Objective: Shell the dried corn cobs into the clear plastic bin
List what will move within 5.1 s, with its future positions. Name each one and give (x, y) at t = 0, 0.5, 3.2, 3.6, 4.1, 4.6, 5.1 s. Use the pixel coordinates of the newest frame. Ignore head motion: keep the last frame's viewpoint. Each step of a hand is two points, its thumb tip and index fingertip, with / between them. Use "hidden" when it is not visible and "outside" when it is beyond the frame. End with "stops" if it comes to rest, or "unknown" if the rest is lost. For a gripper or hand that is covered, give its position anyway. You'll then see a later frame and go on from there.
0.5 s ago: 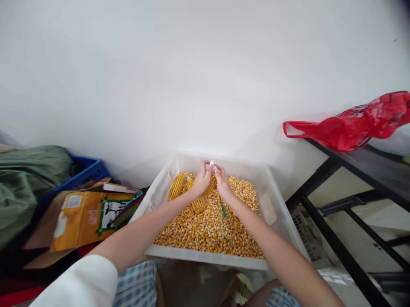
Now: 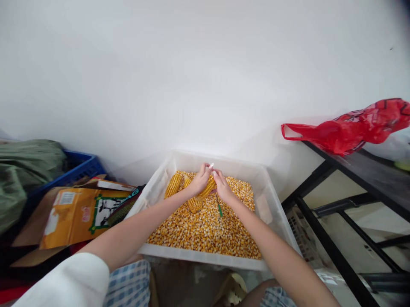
dried yellow corn cob: (209, 184) (207, 184) hidden hidden hidden (199, 175) (205, 184)

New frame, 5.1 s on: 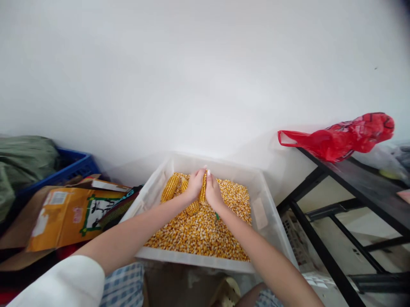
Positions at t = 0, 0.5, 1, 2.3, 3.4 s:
dried yellow corn cob: (204, 187) (205, 186) (206, 186) (194, 185) (198, 189)
small green-handled tool: (217, 216) (217, 216) (217, 216) hidden (209, 180)

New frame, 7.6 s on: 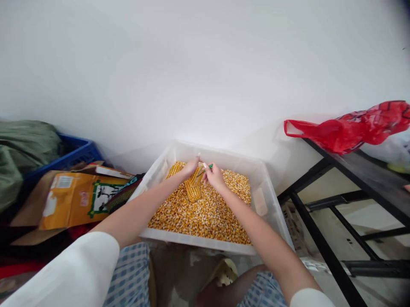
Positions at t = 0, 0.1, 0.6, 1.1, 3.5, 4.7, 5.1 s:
dried yellow corn cob: (197, 173) (197, 172) (197, 172) (196, 171) (197, 173) (211, 171) (213, 172)
small green-handled tool: (207, 169) (206, 170) (203, 174) (204, 171) (208, 179) hidden hidden
left hand: (202, 154)/(206, 165) (202, 154)/(207, 165) (199, 154)/(205, 164) (197, 154)/(203, 163) (202, 158)/(202, 159) (213, 156)/(215, 158) (212, 156)/(215, 159)
right hand: (203, 166)/(205, 170) (204, 166)/(205, 170) (199, 171)/(201, 175) (201, 170)/(202, 174) (225, 149)/(220, 146) (214, 164)/(209, 161) (214, 163)/(210, 166)

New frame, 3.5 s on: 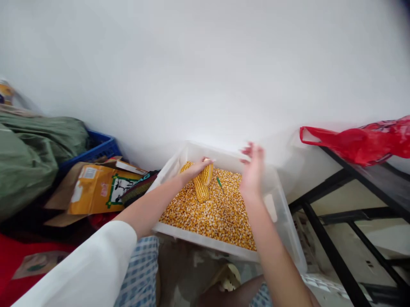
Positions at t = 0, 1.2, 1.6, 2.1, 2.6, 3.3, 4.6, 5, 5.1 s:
dried yellow corn cob: (208, 174) (222, 173) (224, 174) (223, 176) (221, 174) (219, 173) (215, 173) stops
left hand: (214, 160)/(213, 161) (225, 158)/(227, 161) (224, 159)/(227, 161) (225, 161)/(228, 163) (223, 158)/(224, 159) (219, 158)/(221, 158) (216, 157)/(219, 157) stops
right hand: (238, 153)/(233, 149) (225, 166)/(220, 164) (225, 165)/(221, 168) (227, 164)/(221, 168) (225, 165)/(218, 165) (223, 168)/(216, 166) (213, 181)/(212, 169) (210, 184)/(211, 170) (210, 186)/(210, 173)

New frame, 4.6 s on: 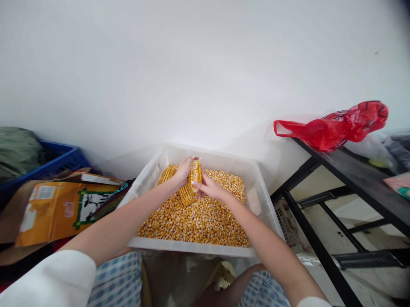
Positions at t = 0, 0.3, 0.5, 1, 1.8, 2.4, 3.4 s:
left hand: (196, 158)/(199, 158) (193, 156)/(199, 158) (195, 159)/(200, 160) (195, 158)/(200, 160) (201, 160)/(209, 165) (194, 152)/(201, 162) (197, 156)/(205, 162)
right hand: (193, 184)/(193, 171) (190, 188)/(192, 173) (191, 190)/(191, 176) (195, 176)/(195, 170) (201, 170)/(198, 169) (200, 174)/(195, 175) (202, 167)/(198, 165)

